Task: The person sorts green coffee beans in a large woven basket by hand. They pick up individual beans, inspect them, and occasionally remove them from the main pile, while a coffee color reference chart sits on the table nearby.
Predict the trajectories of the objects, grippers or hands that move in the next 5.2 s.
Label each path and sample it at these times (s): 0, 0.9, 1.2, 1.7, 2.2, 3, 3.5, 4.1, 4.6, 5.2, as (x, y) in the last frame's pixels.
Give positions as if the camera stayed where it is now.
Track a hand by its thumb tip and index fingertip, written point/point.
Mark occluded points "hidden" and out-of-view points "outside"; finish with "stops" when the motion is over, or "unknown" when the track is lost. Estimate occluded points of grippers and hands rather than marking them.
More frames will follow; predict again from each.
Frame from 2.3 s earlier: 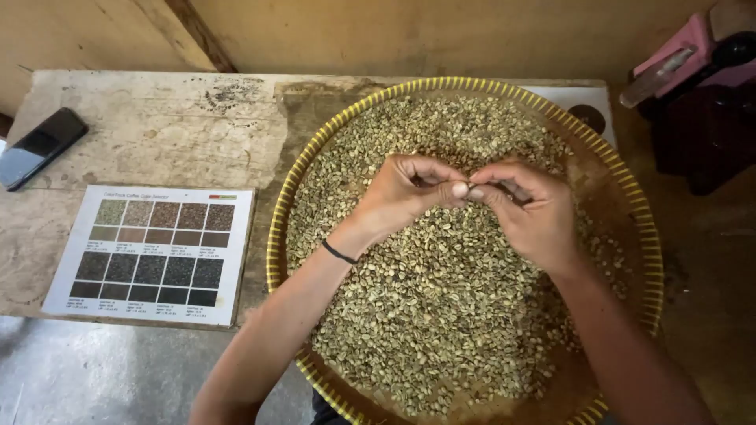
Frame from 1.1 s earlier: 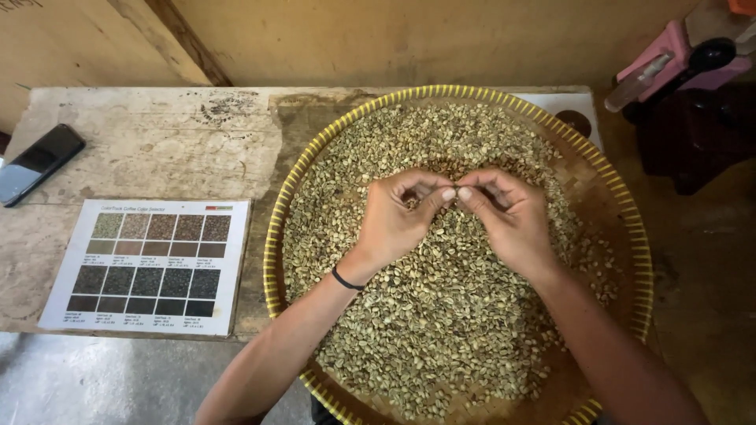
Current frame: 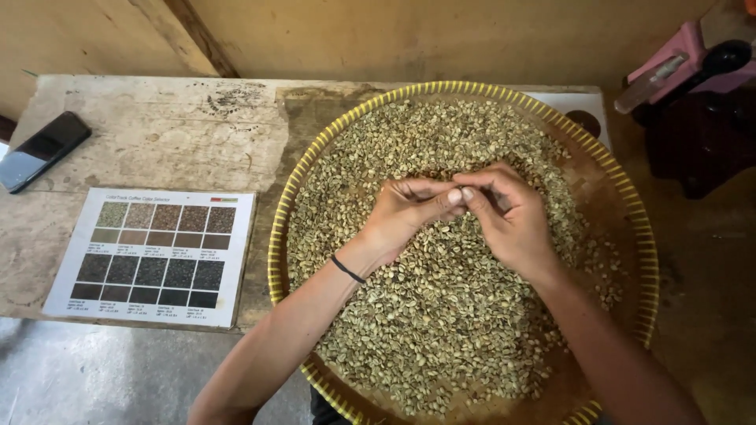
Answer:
green coffee bean: (459, 189) (456, 205) (457, 204) (460, 192) (456, 199) (455, 201) (458, 201) (458, 193) (457, 191) (455, 187)
left hand: (463, 196)/(463, 187) (454, 211)/(459, 208) (460, 213)/(465, 209) (460, 200)/(463, 192) (462, 206)/(459, 196) (451, 207)/(454, 200) (452, 210)/(461, 205) (456, 200)/(463, 190) (454, 192)/(461, 188) (457, 189)/(459, 186)
right hand: (471, 189)/(462, 179) (460, 205)/(461, 202) (458, 205)/(459, 204) (467, 197)/(465, 195) (465, 207)/(460, 197) (464, 207)/(455, 195) (468, 211)/(462, 198) (468, 200)/(463, 191) stops

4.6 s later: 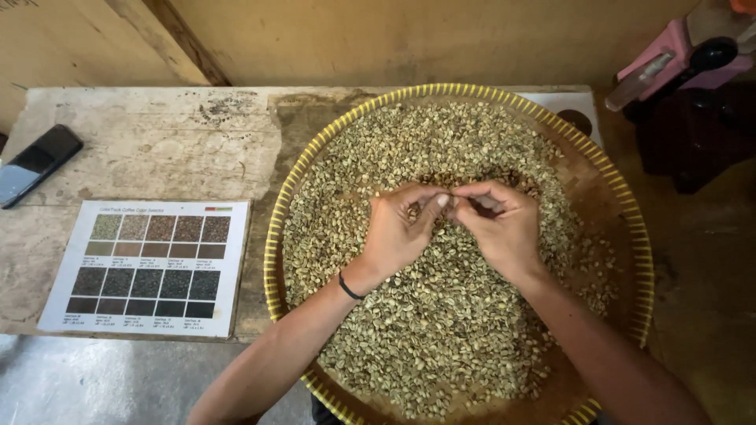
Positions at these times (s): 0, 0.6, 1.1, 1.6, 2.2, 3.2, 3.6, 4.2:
green coffee bean: (450, 195) (449, 192) (451, 198) (468, 211) (583, 211) hidden hidden hidden
left hand: (447, 196)/(454, 192) (450, 194)/(452, 190) (447, 192)/(450, 191) (448, 210)/(451, 204) (525, 233)/(540, 219) (508, 254)/(526, 238) (448, 235)/(460, 227) (442, 223)/(453, 216)
right hand: (462, 203)/(457, 192) (459, 204)/(454, 191) (457, 198)/(456, 195) (479, 212)/(468, 212) (588, 215)/(583, 209) (713, 234)/(702, 232) (545, 179)/(534, 180) (519, 188)/(519, 183)

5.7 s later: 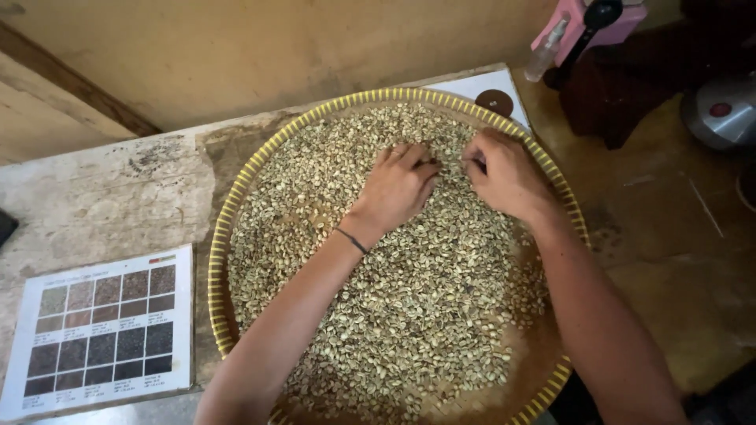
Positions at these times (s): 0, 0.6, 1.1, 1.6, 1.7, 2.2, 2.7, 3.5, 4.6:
green coffee bean: hidden hidden hidden (418, 149) (401, 156) (392, 180) (397, 187) (404, 191) (388, 194)
left hand: (434, 186)/(434, 179) (432, 174)/(434, 169) (444, 168)/(445, 162) (414, 159)/(412, 160) (400, 165)/(398, 167) (393, 190)/(390, 196) (395, 197)/(393, 198) (399, 197)/(404, 187) (386, 189)/(391, 180)
right hand: (467, 169)/(467, 162) (470, 161)/(468, 152) (472, 159)/(469, 152) (474, 168)/(469, 163) (475, 171)/(474, 166) (475, 187)/(473, 181) (461, 182)/(462, 177) (413, 188)/(407, 182) (401, 197)/(394, 191)

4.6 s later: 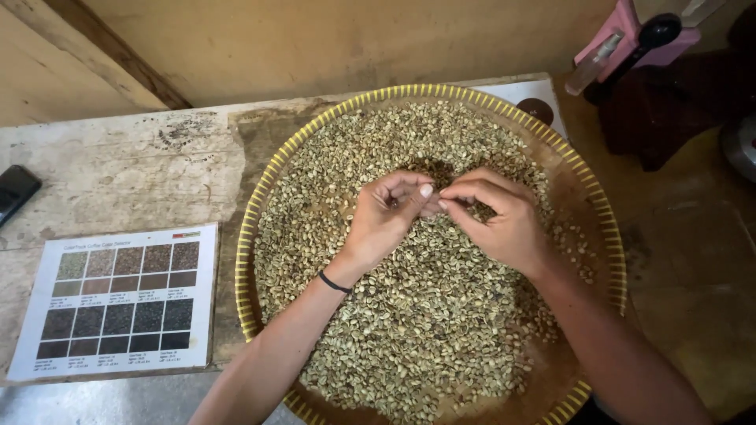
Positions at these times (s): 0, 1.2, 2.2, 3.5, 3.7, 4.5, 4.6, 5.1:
green coffee bean: (435, 196) (428, 193) (431, 192) (528, 224) (520, 223) (428, 191) (427, 190) (434, 194)
left hand: (434, 191)/(438, 182) (424, 193)/(433, 198) (426, 195)/(436, 194) (521, 226)/(529, 227) (518, 227)/(519, 226) (426, 195)/(431, 188) (427, 195)/(430, 187) (430, 200)/(435, 195)
right hand: (446, 200)/(442, 194) (437, 199)/(434, 191) (435, 201)/(435, 195) (699, 239)/(693, 223) (671, 221)/(674, 205) (439, 197)/(434, 190) (436, 196)/(436, 190) (441, 196)/(439, 197)

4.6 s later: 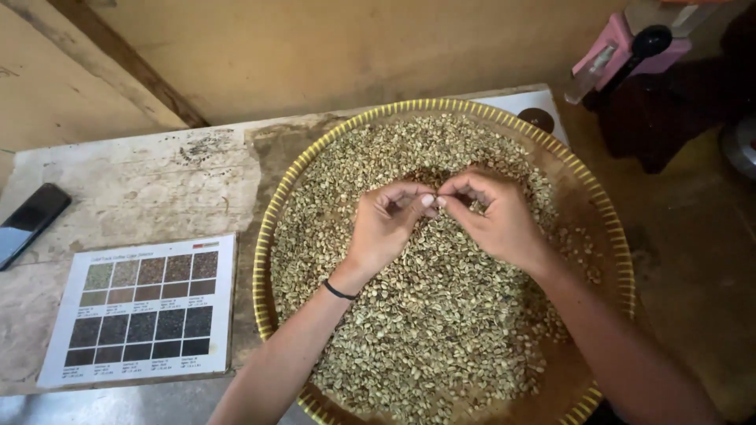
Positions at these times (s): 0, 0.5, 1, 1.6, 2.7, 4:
right hand: (444, 201)/(443, 195) (447, 202)/(446, 203) (452, 205)/(449, 202) (453, 204)/(448, 202) (449, 209)/(443, 215) (449, 202)/(442, 205)

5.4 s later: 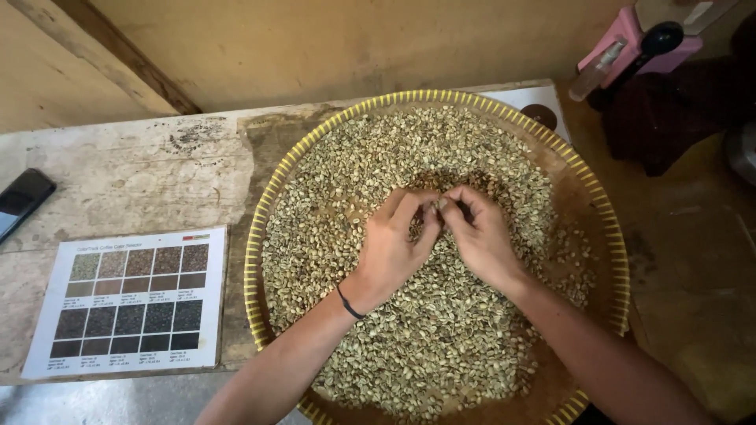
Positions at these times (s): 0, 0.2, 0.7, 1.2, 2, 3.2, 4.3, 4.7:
green coffee bean: (437, 202) (440, 203) (436, 197) (433, 197) (431, 206) (495, 193) hidden hidden
left hand: (431, 212)/(438, 200) (434, 215)/(440, 206) (431, 205)/(437, 194) (436, 196)/(439, 188) (428, 208)/(429, 200) (483, 220)/(492, 202) (426, 227)/(438, 217) (372, 221)/(388, 214)
right hand: (447, 207)/(437, 217) (448, 207)/(435, 218) (443, 203)/(437, 201) (444, 201)/(440, 189) (446, 207)/(440, 200) (505, 192)/(503, 183) (562, 235)/(540, 220) (486, 259)/(477, 235)

